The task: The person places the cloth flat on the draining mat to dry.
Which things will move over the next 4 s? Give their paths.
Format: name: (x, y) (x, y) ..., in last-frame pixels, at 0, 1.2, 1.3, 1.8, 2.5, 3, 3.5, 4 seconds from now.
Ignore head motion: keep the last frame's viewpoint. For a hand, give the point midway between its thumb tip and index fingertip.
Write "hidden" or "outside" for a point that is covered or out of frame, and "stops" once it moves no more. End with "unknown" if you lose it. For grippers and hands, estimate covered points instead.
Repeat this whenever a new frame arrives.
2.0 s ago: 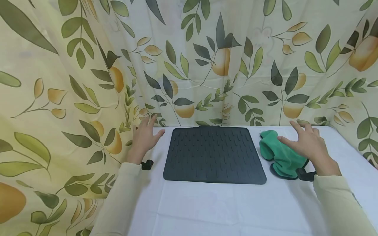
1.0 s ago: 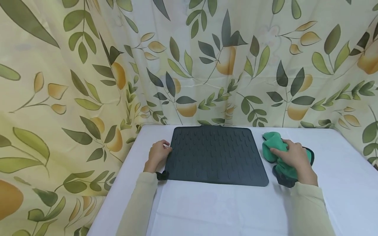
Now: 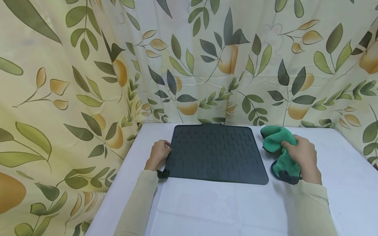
green cloth with dark trim: (283, 151) (269, 136) (266, 137) (249, 137) (226, 141) (219, 148) (214, 151) (213, 152)
right hand: (292, 141) (280, 128) (276, 128) (260, 128) (237, 134) (229, 141) (223, 149) (221, 157)

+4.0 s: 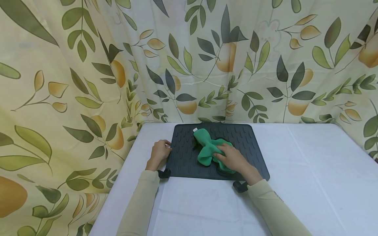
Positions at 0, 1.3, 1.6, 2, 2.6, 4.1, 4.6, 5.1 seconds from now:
left hand: (178, 146) (198, 148) (201, 148) (197, 145) (185, 135) (183, 134) (188, 142) (190, 141)
right hand: (221, 155) (240, 150) (240, 151) (241, 150) (248, 148) (247, 139) stops

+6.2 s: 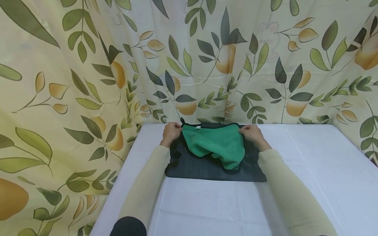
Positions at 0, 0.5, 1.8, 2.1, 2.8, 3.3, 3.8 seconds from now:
left hand: (189, 128) (189, 127) (191, 128) (190, 129) (200, 149) (204, 153) (203, 152)
right hand: (247, 132) (247, 131) (248, 131) (251, 132) (252, 146) (245, 168) (246, 168)

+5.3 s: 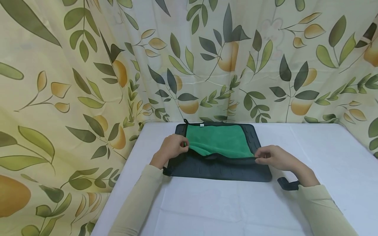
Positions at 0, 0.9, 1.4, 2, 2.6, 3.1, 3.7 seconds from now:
left hand: (195, 147) (193, 153) (195, 148) (193, 154) (196, 164) (189, 159) (187, 164)
right hand: (262, 161) (262, 161) (261, 161) (261, 166) (263, 168) stops

